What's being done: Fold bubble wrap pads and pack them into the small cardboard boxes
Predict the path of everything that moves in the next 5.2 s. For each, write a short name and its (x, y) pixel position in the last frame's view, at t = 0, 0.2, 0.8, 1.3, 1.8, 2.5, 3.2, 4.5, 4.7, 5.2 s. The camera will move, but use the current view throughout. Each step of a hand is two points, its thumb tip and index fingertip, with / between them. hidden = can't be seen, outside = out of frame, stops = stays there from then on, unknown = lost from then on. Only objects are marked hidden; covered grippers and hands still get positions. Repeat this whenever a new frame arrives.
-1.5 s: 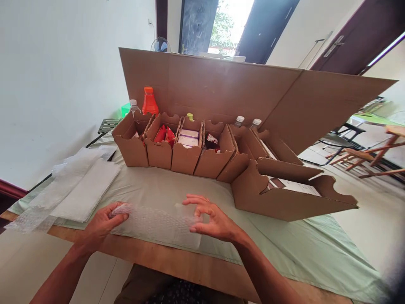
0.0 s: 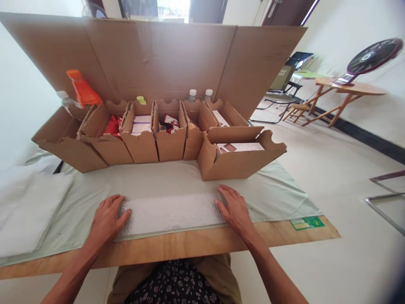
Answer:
long bubble wrap strip: (172, 214) (172, 212) (179, 221) (176, 214) (174, 203) (173, 206) (174, 212) (170, 220) (169, 215) (165, 227)
left hand: (126, 208)/(125, 201) (129, 208)/(127, 208) (165, 168)/(172, 165) (163, 276)/(172, 247) (164, 232)/(164, 214) (164, 246)/(171, 239) (163, 239)/(168, 232) (159, 230)/(162, 223) (159, 220)/(161, 213) (159, 231)/(157, 214)
right hand: (220, 200)/(216, 191) (213, 198)/(213, 197) (198, 247)/(201, 220) (195, 244)/(188, 239) (202, 233)/(200, 219) (188, 238)/(178, 235) (184, 236)/(176, 232) (181, 230)/(176, 222) (179, 231)/(172, 221) (173, 239)/(169, 228)

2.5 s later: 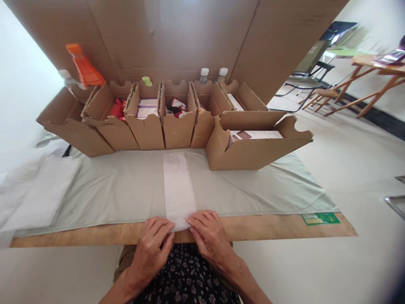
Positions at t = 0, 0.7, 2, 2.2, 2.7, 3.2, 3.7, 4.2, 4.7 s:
long bubble wrap strip: (179, 194) (180, 200) (175, 207) (174, 202) (170, 214) (162, 211) (172, 210) (170, 217) (173, 223)
left hand: (169, 232)/(176, 225) (168, 224)/(173, 218) (164, 216)/(168, 209) (165, 207)/(167, 200) (165, 218)/(163, 201) (168, 226)/(172, 207) (158, 209)/(167, 201) (163, 211)/(167, 208) (169, 218)/(173, 212)
right hand: (193, 225)/(183, 222) (190, 224)/(181, 219) (187, 218)/(182, 209) (184, 218)/(178, 208) (178, 226)/(174, 215) (180, 234)/(168, 226) (188, 227)/(175, 225) (186, 233)/(171, 230) (183, 229)/(173, 223)

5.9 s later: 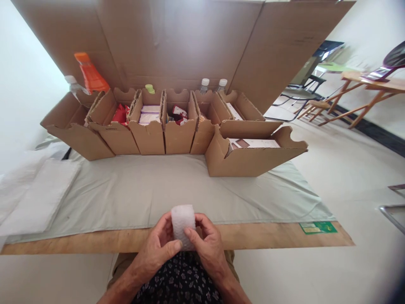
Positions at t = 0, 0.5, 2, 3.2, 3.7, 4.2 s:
long bubble wrap strip: (184, 226) (185, 246) (231, 139) (231, 147) stops
left hand: (180, 237)/(182, 214) (181, 248)/(190, 236) (182, 213)/(186, 207) (177, 212)/(184, 207) (177, 211)/(182, 207) (181, 214)/(187, 208)
right hand: (184, 229)/(184, 223) (195, 246)/(190, 229) (233, 143)/(226, 141) unknown

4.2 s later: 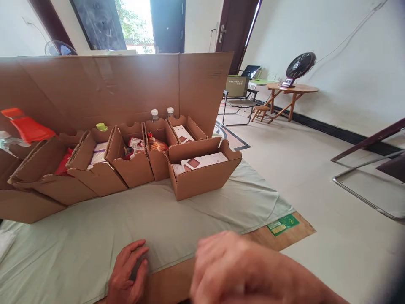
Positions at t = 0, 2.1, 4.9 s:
small cardboard box with white carton inside: (202, 169) hidden (150, 211)
long bubble wrap strip: (178, 170) hidden (94, 239)
right hand: (213, 266)/(215, 287) (136, 213)/(130, 211) (169, 232)/(175, 213)

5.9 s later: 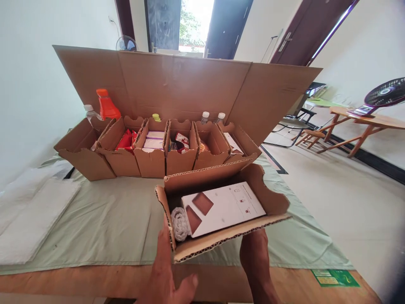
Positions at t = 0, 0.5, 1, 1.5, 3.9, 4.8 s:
small cardboard box with white carton inside: (218, 211) (217, 221) (226, 232) (274, 184) (258, 155) (258, 155)
small cardboard box with white carton inside: (237, 144) (237, 144) (237, 144) (237, 144) (227, 228) (212, 206)
long bubble wrap strip: (180, 223) (193, 240) (207, 253) hidden hidden hidden
right hand: (250, 221)/(241, 204) (258, 223)/(249, 208) (257, 224)/(247, 210) unknown

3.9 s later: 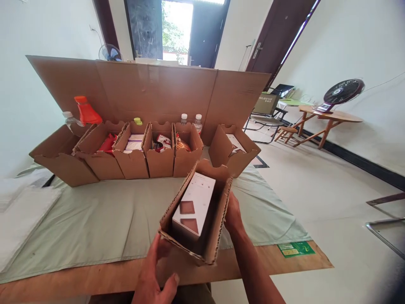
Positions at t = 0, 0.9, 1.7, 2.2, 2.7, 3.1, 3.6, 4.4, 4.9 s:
small cardboard box with white carton inside: (197, 211) (184, 193) (170, 179) stops
short bubble wrap sheet: hidden hidden hidden outside outside (36, 227) (104, 236) (112, 226) (111, 235)
left hand: (168, 267)/(158, 233) (151, 229)/(147, 210) (142, 241)/(139, 215) outside outside (8, 223)/(14, 226) (76, 251)/(75, 259) (117, 229)/(112, 210) (125, 219)/(126, 205)
right hand: (229, 192)/(216, 189) (203, 223)/(206, 212) (192, 210)/(198, 201) (191, 207)/(199, 199) (191, 206)/(196, 199) (190, 208)/(195, 199) (191, 208)/(196, 199) (192, 210)/(198, 197) (205, 211)/(213, 200)

